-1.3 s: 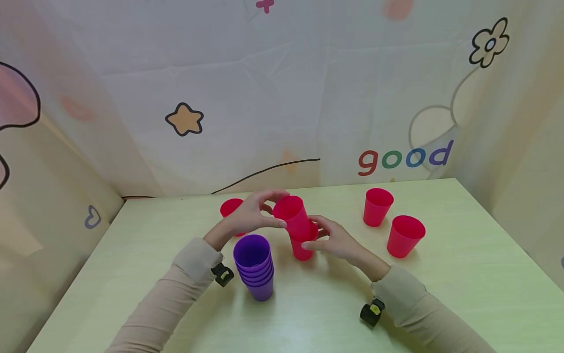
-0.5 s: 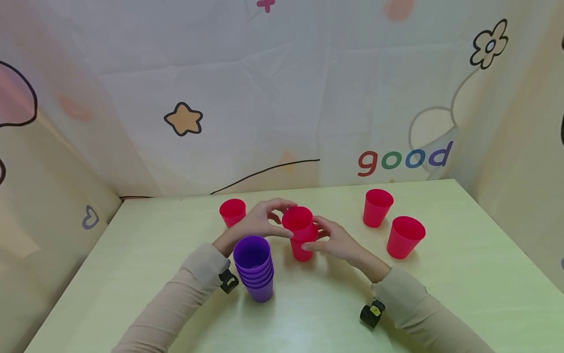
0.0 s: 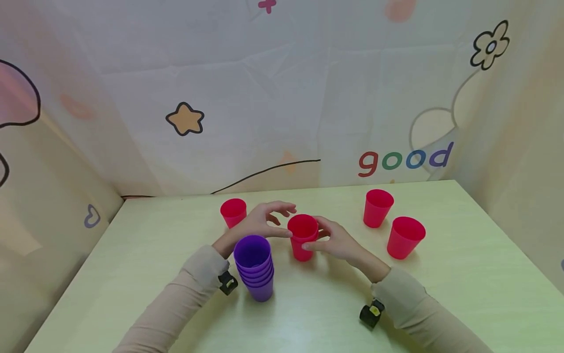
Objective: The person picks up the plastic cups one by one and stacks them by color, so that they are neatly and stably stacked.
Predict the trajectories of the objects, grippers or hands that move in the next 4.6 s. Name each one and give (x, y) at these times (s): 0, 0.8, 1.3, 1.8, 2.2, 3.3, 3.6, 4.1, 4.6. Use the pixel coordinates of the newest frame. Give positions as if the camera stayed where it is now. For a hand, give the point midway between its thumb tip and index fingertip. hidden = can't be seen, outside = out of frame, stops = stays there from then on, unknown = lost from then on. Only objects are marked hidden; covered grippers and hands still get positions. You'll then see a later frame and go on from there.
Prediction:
left hand: (296, 217) (270, 218) (252, 216) (240, 206) (240, 203) (239, 206) (239, 206) (240, 206) (241, 200)

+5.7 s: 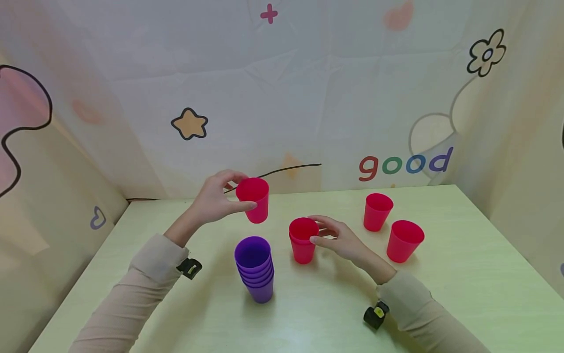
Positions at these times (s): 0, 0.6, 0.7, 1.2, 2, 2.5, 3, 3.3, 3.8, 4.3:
red plastic cup: (255, 199) (273, 200) (277, 201) (289, 203) (296, 208) (299, 216) (304, 225) stops
left hand: (257, 191) (274, 191) (278, 192) (289, 194) (296, 199) (297, 210) (299, 217) (298, 219) (293, 216) (257, 210)

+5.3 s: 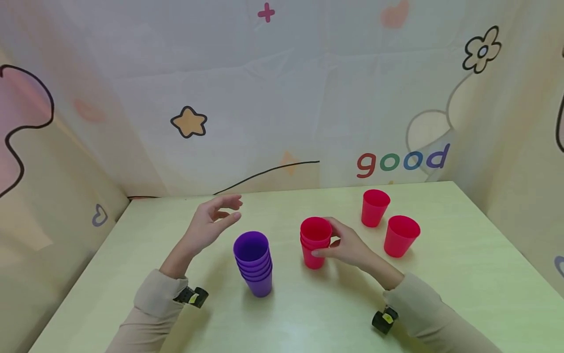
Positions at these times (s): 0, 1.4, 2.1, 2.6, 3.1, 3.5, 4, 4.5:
red plastic cup: (315, 247) (332, 256) (342, 261) (349, 265) (359, 268) stops
red plastic cup: (314, 259) (331, 268) (340, 273) (346, 276) (355, 280) stops
red plastic cup: (316, 232) (334, 241) (345, 247) (351, 250) (363, 254) stops
left hand: (247, 204) (314, 195) (331, 206) (337, 208) (341, 211) (349, 206) (359, 199) (366, 201)
right hand: (315, 232) (331, 240) (340, 246) (346, 248) (356, 252) stops

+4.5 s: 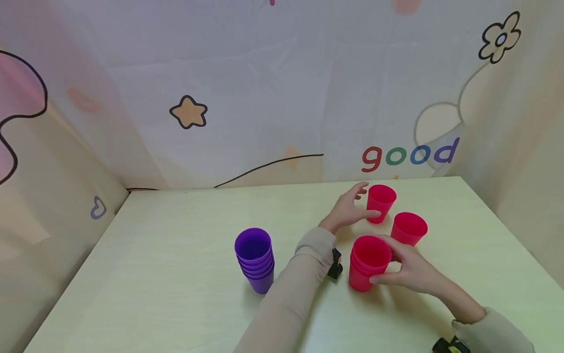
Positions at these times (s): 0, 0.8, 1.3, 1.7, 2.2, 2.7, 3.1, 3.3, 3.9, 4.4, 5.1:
red plastic cup: (381, 203) (381, 204) (374, 204) (365, 206) (356, 210) (356, 207) (358, 206) (358, 206) (366, 218) (372, 235) (370, 249)
left hand: (371, 197) (379, 197) (372, 197) (366, 198) (356, 201) (355, 198) (356, 197) (357, 198) (363, 210) (368, 226) (368, 240)

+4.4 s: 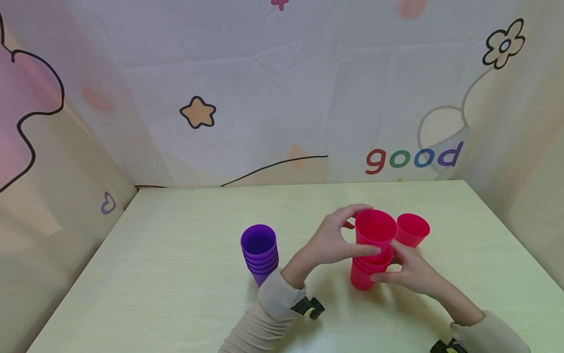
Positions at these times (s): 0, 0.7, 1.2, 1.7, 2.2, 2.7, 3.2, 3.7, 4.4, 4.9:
red plastic cup: (375, 233) (373, 248) (372, 250) (372, 250) (370, 249) (364, 249) stops
left hand: (371, 225) (371, 240) (370, 242) (370, 241) (367, 241) (363, 240) stops
right hand: (367, 253) (373, 251) (386, 246) (403, 237) (417, 224) (419, 219) (421, 216) (413, 220) (408, 223) (411, 216)

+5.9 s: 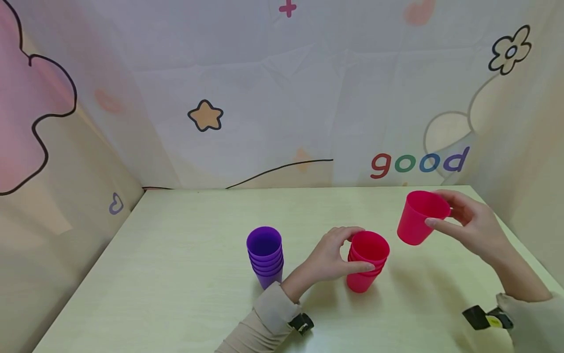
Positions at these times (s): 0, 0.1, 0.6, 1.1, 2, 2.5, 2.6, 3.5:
red plastic cup: (421, 217) (422, 215) (421, 209) (411, 210) (391, 214) (385, 220) (383, 223) (372, 244)
right hand: (421, 206) (422, 205) (420, 199) (412, 198) (391, 202) (384, 209) (382, 212) (371, 235)

